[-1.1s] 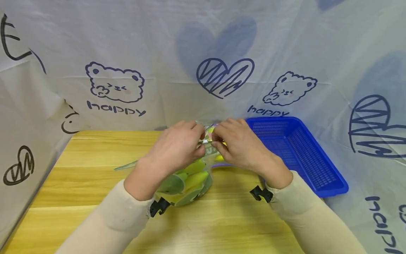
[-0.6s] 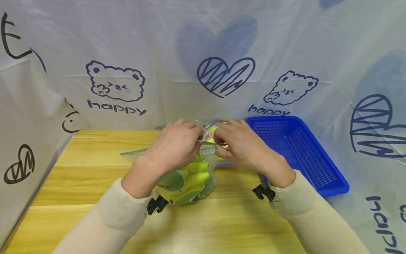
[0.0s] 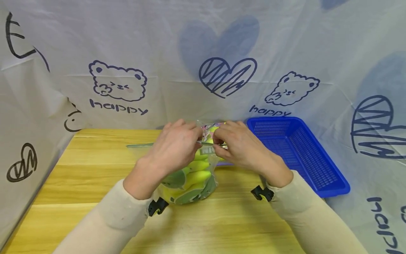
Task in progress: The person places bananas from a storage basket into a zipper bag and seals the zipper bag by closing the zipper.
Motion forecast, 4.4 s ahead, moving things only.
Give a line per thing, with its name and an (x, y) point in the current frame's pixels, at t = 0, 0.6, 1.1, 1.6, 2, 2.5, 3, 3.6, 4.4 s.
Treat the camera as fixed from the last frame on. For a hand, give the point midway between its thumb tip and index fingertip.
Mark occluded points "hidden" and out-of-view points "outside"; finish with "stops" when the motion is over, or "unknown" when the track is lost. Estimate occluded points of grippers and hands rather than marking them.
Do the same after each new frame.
green-printed zipper bag of bananas: (191, 175) (191, 174) (191, 172) (191, 170) (191, 169) (189, 169) (178, 162) (177, 158) (181, 150)
left hand: (200, 143) (198, 142) (182, 140) (164, 139) (158, 138) (153, 136) (141, 126) (138, 122) (184, 154)
right hand: (215, 145) (214, 144) (221, 141) (224, 141) (226, 141) (222, 140) (208, 131) (213, 130) (197, 145)

